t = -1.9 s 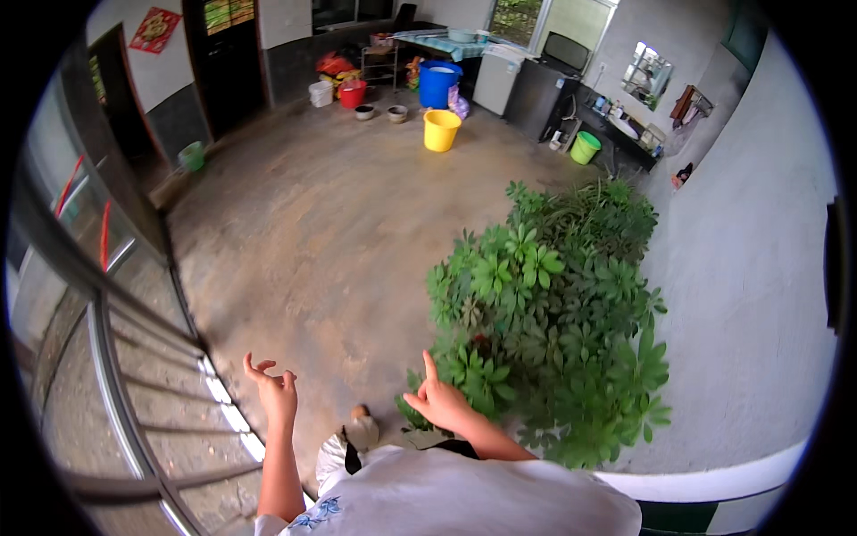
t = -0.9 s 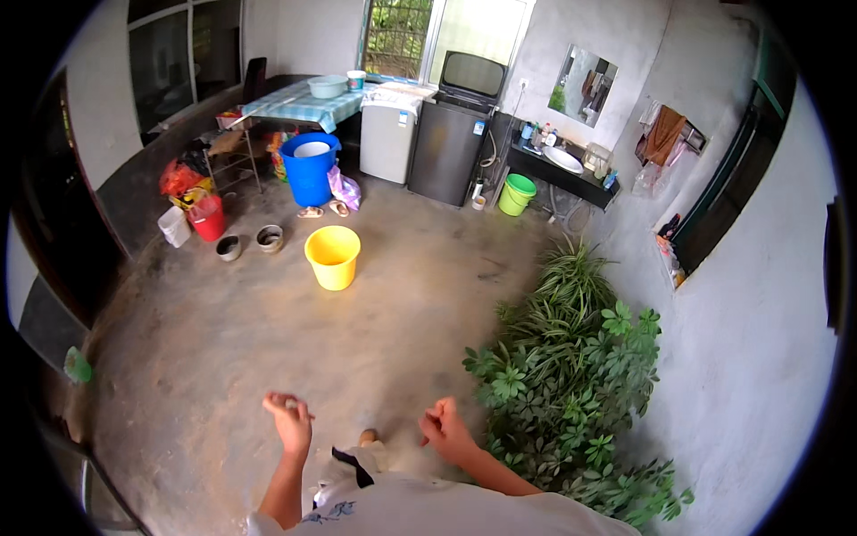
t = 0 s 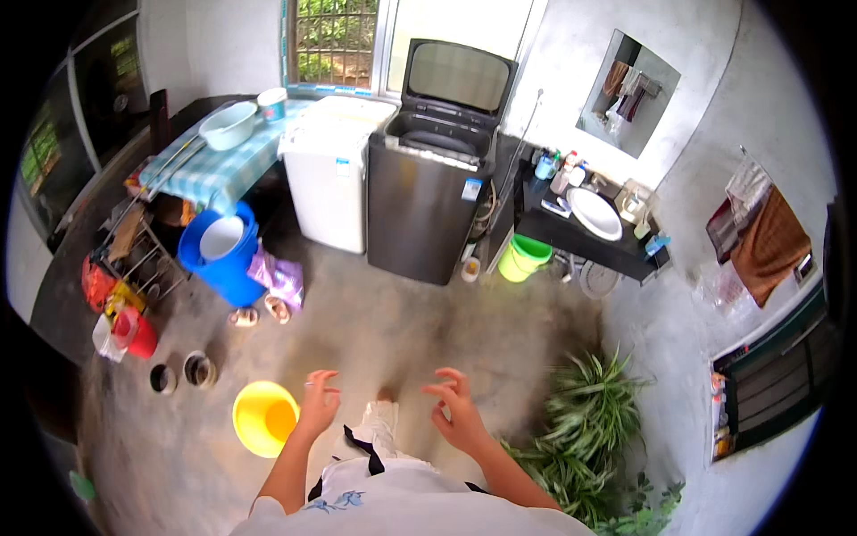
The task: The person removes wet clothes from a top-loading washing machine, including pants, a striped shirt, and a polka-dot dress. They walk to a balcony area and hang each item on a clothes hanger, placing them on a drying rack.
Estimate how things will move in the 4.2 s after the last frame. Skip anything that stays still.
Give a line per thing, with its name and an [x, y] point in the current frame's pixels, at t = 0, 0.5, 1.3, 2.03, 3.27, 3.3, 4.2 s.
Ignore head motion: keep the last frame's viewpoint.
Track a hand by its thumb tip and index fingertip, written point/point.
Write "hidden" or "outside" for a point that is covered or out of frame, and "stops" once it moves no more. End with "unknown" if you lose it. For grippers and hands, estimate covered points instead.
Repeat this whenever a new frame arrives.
navy shirt with blue stripes: hidden hidden [435, 196] [434, 183] [490, 111] [497, 105] [460, 184]
left hand: [333, 394]/[332, 372] [417, 185]/[428, 172] [416, 196]/[417, 198] [419, 187]/[421, 189] [461, 80]/[465, 74] [463, 77]/[466, 71] [430, 172]/[430, 173]
right hand: [440, 409]/[428, 386] [492, 229]/[492, 223] [452, 193]/[449, 195] [446, 175]/[445, 179] [568, 108]/[568, 116] [574, 105]/[572, 114] [435, 162]/[431, 165]

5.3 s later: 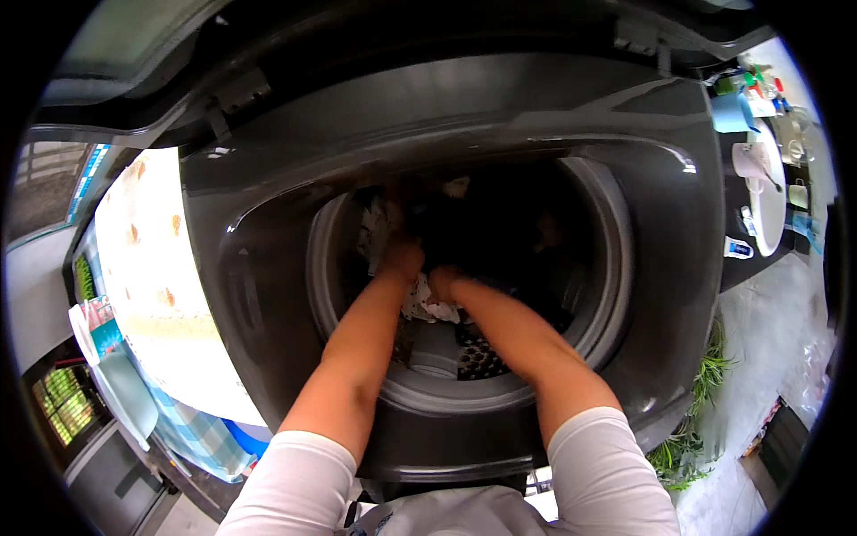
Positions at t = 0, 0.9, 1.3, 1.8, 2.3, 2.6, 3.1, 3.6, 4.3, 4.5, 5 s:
white polka-dot dress with black collar: [426, 300] hidden outside outside outside outside outside outside outside outside outside

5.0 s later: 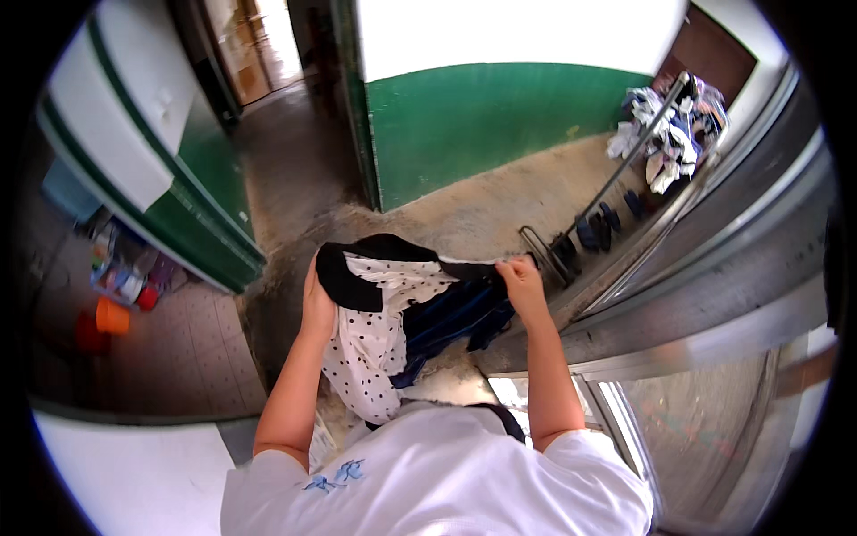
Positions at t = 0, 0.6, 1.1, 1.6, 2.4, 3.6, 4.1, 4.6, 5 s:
navy shirt with blue stripes: [453, 322] [519, 163] [552, 102] [560, 75] [618, 71] hidden hidden hidden hidden
white polka-dot dress with black collar: [375, 315] [483, 125] [529, 81] [584, 84] [636, 82] [674, 78] stops
white wire hanger: hidden hidden hidden hidden hidden [704, 94] [702, 94] [690, 82] [675, 83]
left hand: [326, 264]/[336, 251] [481, 84]/[494, 86] [534, 61]/[544, 73] [583, 81]/[584, 83] [638, 79]/[640, 80] [679, 80]/[679, 83] stops
right hand: [501, 261]/[498, 266] [511, 163]/[506, 151] [545, 77]/[538, 86] [611, 81]/[608, 82] [659, 90]/[659, 91] [704, 92]/[707, 96] [707, 93]/[707, 96] [692, 80]/[693, 83] [672, 78]/[673, 82]

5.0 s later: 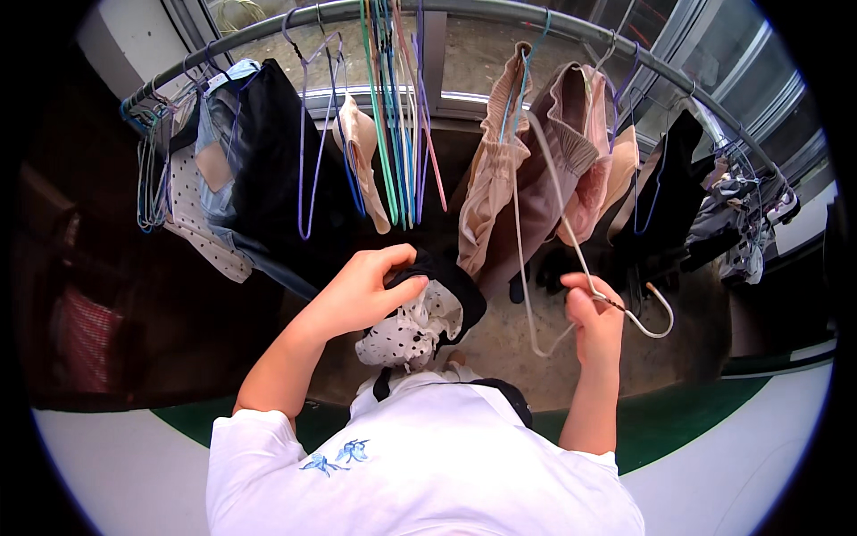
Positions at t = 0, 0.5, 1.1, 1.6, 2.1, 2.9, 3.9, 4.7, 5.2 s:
navy shirt with blue stripes: hidden [344, 332] [346, 315] [372, 304] [364, 318] [351, 324] [271, 295] [253, 292] [299, 297]
white polka-dot dress with black collar: [415, 319] [399, 321] [406, 319] [435, 325] [483, 281] [446, 302] [395, 297] [408, 302] [366, 303]
white wire hanger: [562, 261] [523, 307] [536, 295] [563, 296] [608, 285] [517, 275] [389, 262] [383, 278] [333, 274]
left hand: [424, 284]/[410, 282] [429, 291]/[417, 283] [421, 288]/[428, 276] [407, 292]/[418, 252] [379, 256]/[382, 250] [399, 299]/[390, 284] [274, 322]/[265, 307] [265, 324]/[260, 313] [231, 331]/[219, 327]
right hand: [585, 282]/[573, 273] [532, 312]/[537, 320] [524, 300]/[534, 296] [541, 297]/[550, 291] [621, 281]/[624, 277] [508, 288]/[522, 262] [543, 240]/[537, 244] [536, 219]/[532, 225] [525, 279]/[522, 263]

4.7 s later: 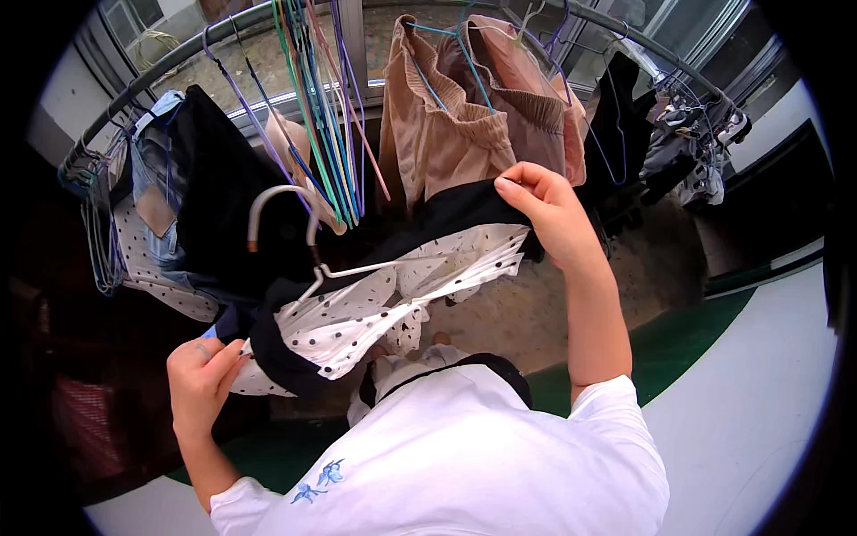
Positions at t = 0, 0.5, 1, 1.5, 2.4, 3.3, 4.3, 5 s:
navy shirt with blue stripes: [225, 327] [271, 320] [326, 310] [386, 299] [592, 289] [578, 271] [387, 316] [386, 310]
white polka-dot dress with black collar: [382, 297] [340, 308] [392, 287] [459, 311] [672, 265] [632, 208] stops
white wire hanger: [351, 279] [299, 287] [317, 260] [522, 281] [694, 233] hidden hidden hidden
left hand: [245, 357]/[237, 346] [214, 373]/[202, 372] [232, 339]/[221, 337] [398, 323]/[388, 312] [574, 300]/[618, 288] [569, 278]/[583, 259] [381, 307]/[391, 291] [407, 340]/[381, 326]
right hand: [493, 184]/[489, 192] [494, 247]/[487, 232] [586, 234]/[579, 236] [544, 292]/[551, 275] [707, 241]/[709, 243] [683, 101]/[685, 96] [413, 355]/[410, 344] [380, 307]/[395, 306]

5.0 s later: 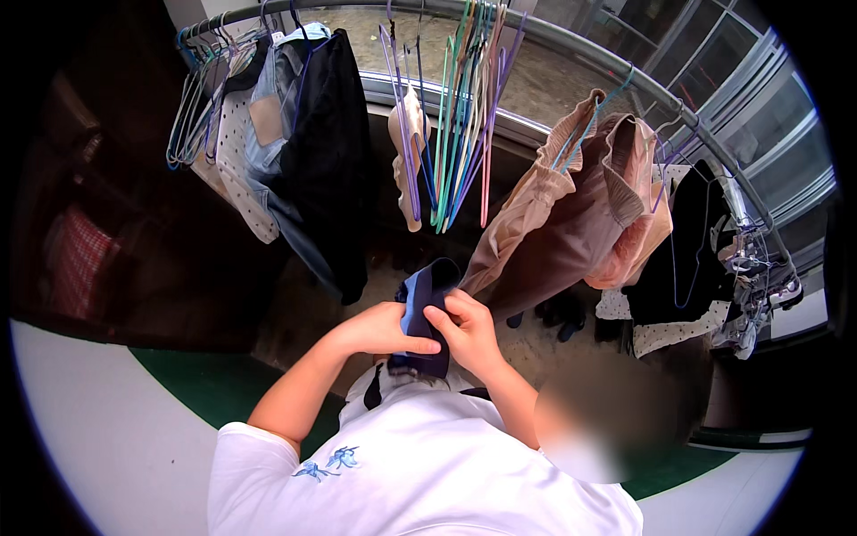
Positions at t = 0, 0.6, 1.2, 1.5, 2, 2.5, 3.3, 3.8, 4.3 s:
navy shirt with blue stripes: [428, 316] [413, 322] [433, 315] [407, 332] [439, 322] [463, 304] [419, 318] [395, 316] [386, 294]
pink hanger: [489, 141] [489, 141] [489, 141] [489, 141] [491, 139] [497, 149] [488, 132] [551, 164] [535, 306]
left hand: [433, 351]/[413, 327] [364, 302]/[376, 305] [392, 341]/[393, 326] [447, 290]/[451, 266] [474, 236]/[492, 206] [499, 213]/[504, 215] [477, 228]/[482, 232] [413, 288]/[439, 254] [386, 263]/[383, 242]
right hand: [427, 311]/[439, 317] [463, 286]/[472, 303] [475, 264]/[485, 260] [475, 171]/[502, 186] [497, 188]/[514, 191] [505, 211]/[497, 200] [480, 146]/[477, 150] [532, 200]/[532, 191] [566, 351]/[566, 331]

